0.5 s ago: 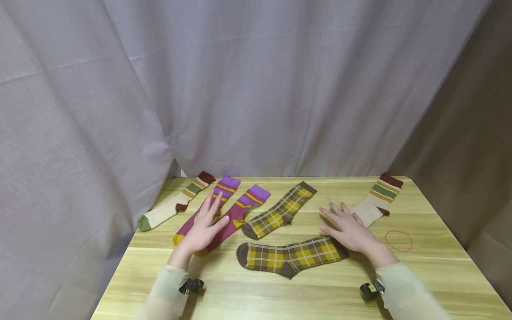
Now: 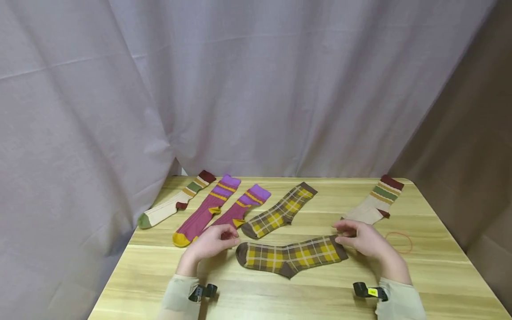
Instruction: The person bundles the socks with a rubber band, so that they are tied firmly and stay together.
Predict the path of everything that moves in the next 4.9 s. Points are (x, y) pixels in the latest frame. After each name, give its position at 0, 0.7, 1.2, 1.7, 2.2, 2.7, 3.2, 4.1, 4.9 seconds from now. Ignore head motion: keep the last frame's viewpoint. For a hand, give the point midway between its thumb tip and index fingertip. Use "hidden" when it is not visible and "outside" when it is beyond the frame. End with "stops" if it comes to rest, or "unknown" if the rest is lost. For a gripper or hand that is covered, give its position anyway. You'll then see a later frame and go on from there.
left hand: (248, 239) (249, 251) (242, 246) (241, 246) (241, 246) (244, 238) (251, 225) (255, 226) (256, 227)
right hand: (341, 232) (342, 246) (335, 249) (335, 250) (336, 250) (338, 246) (330, 217) (317, 189) (315, 190)

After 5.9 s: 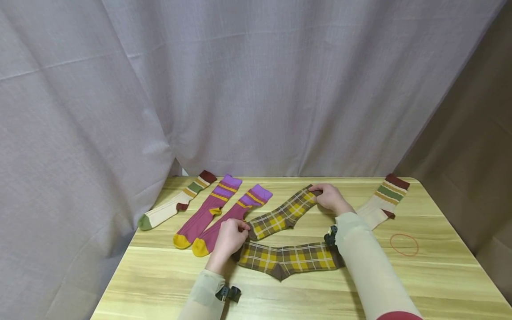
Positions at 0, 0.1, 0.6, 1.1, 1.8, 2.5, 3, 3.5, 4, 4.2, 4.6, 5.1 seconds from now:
brown and yellow plaid sock: (285, 216) (285, 216) (285, 217) (285, 216) (285, 226) (285, 245) (285, 259) stops
left hand: (257, 230) (257, 230) (258, 231) (253, 225) (248, 218) (246, 228) (246, 239) (247, 250) (246, 247) (245, 246) stops
right hand: (319, 193) (320, 193) (322, 194) (325, 194) (340, 210) (344, 237) (343, 248) (342, 250) (340, 241) (339, 243) (339, 246) (339, 241)

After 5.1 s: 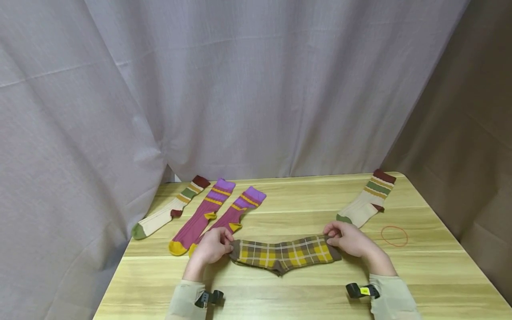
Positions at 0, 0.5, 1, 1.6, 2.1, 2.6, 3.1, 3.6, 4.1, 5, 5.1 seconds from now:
left hand: (241, 244) (243, 240) (246, 238) (235, 229) (210, 234) (202, 242) (202, 248) (205, 246) stops
right hand: (334, 236) (335, 232) (330, 232) (298, 227) (271, 214) (265, 203) (261, 201) (263, 200) (266, 201) (273, 203) (272, 202)

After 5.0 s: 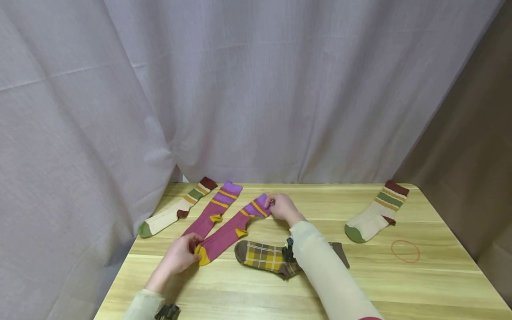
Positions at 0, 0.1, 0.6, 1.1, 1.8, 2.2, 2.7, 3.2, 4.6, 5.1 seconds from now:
magenta sock with purple cuff: (234, 228) (235, 228) (240, 229) (243, 224) (246, 223) (247, 218) (252, 219) (266, 225) (291, 255) (289, 258)
left hand: (211, 249) (211, 249) (208, 240) (212, 236) (220, 231) (217, 221) (218, 217) (228, 220) (251, 237) (250, 243)
right hand: (279, 208) (279, 208) (281, 203) (282, 199) (286, 195) (293, 195) (301, 203) (317, 212) (349, 244) (342, 249)

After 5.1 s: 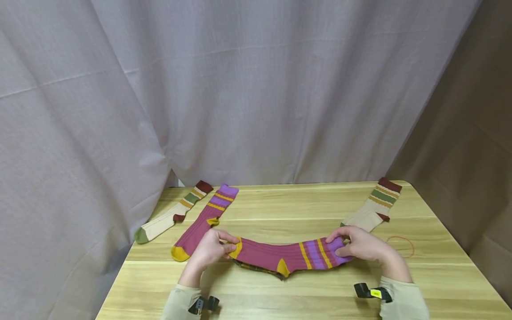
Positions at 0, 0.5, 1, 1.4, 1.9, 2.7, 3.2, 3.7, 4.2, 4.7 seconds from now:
magenta sock with purple cuff: (205, 221) (205, 221) (205, 221) (205, 221) (205, 221) (205, 221) (205, 221) (203, 228) (209, 226) (236, 227)
left hand: (247, 244) (248, 250) (249, 250) (249, 250) (249, 249) (238, 236) (225, 206) (232, 202) (238, 210) (265, 218)
right hand: (338, 247) (338, 246) (338, 243) (339, 242) (338, 242) (335, 237) (331, 228) (330, 235) (324, 234) (316, 229)

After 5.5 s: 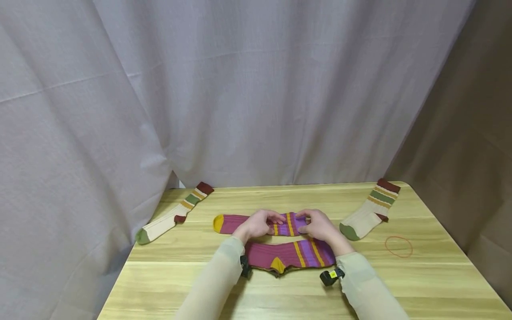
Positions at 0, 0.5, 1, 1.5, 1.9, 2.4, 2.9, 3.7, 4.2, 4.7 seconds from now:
left hand: (287, 226) (289, 225) (284, 223) (263, 220) (240, 217) (224, 220) (223, 219) (229, 221) stops

